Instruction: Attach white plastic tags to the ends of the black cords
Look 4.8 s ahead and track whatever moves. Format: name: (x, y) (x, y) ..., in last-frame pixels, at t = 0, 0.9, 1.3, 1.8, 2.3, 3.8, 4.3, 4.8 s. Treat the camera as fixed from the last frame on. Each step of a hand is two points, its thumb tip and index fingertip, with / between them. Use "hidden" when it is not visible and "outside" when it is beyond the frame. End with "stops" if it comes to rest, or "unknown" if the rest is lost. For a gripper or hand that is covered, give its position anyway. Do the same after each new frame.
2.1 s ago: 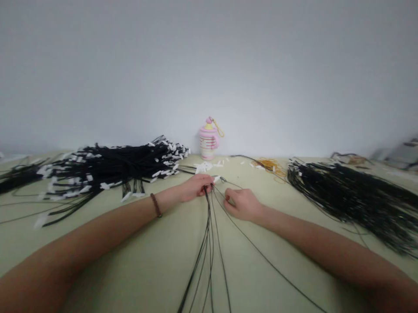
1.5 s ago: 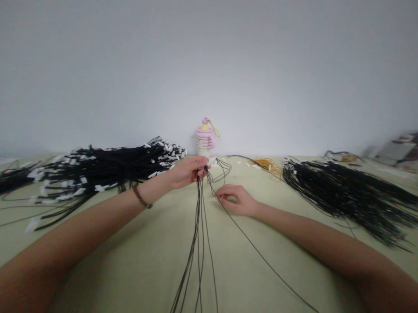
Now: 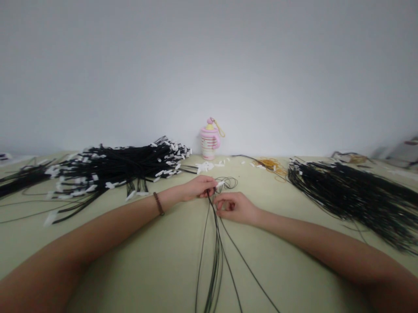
right hand: (219, 214)/(215, 207) (224, 191)/(219, 189) (271, 161)/(268, 167) (230, 189)/(234, 197) (228, 196)/(233, 203) (228, 196)/(233, 202) (230, 198)/(233, 203) (230, 194)/(230, 200)

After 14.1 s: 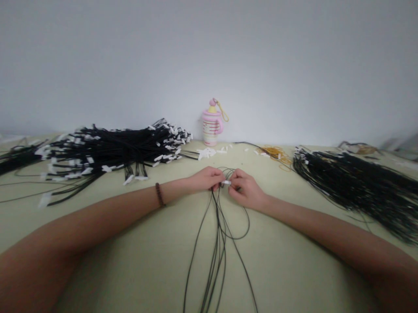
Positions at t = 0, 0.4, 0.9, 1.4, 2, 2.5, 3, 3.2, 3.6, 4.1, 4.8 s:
right hand: (231, 189)/(235, 195) (231, 185)/(233, 191) (233, 181)/(233, 186) stops

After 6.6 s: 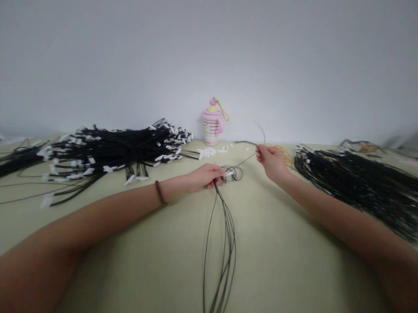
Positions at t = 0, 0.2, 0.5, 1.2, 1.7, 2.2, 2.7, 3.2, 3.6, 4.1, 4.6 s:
bunch of thin black cords: (228, 218) (228, 218) (229, 218) (230, 217) (230, 217) (230, 217) (230, 217) (225, 218) (226, 218) (226, 218) (221, 209)
small white plastic tag: (229, 174) (229, 173) (227, 172) (224, 168) (225, 168) (226, 169) (226, 169) (229, 174) (229, 176) (229, 174) (230, 153)
left hand: (228, 172)/(225, 180) (227, 171)/(225, 179) (227, 171)/(225, 179) (223, 167)/(221, 174) (224, 168)/(222, 174) (225, 168)/(223, 175) (225, 168)/(222, 176) (228, 174)/(224, 182) (228, 174)/(225, 182) (227, 172)/(224, 180) (227, 153)/(224, 162)
right hand: (258, 145)/(257, 149) (269, 144)/(271, 146) (276, 139)/(277, 140) (238, 179)/(242, 187) (238, 178)/(242, 187) (237, 180)/(241, 188) (236, 182)/(240, 187) (234, 182)/(237, 186) (233, 183)/(234, 187) (233, 182)/(235, 185) (232, 176)/(231, 173)

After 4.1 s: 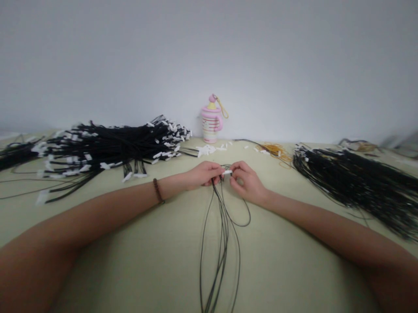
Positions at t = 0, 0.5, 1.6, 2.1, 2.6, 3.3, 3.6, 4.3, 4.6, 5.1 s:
bunch of thin black cords: (224, 216) (219, 207) (234, 216) stops
small white plastic tag: (227, 172) (228, 151) (227, 172) (226, 169) (226, 166) stops
left hand: (226, 170)/(223, 178) (226, 151)/(223, 159) (227, 168)/(225, 175) (226, 168)/(223, 174) (226, 167)/(224, 172) stops
right hand: (232, 180)/(234, 183) (231, 174)/(230, 171) (225, 198)/(219, 195) (226, 188)/(222, 186) (221, 183)/(228, 194) (227, 185)/(225, 182) (247, 158)/(242, 158) (249, 151)/(248, 158) (235, 180)/(236, 187) (235, 181)/(243, 188)

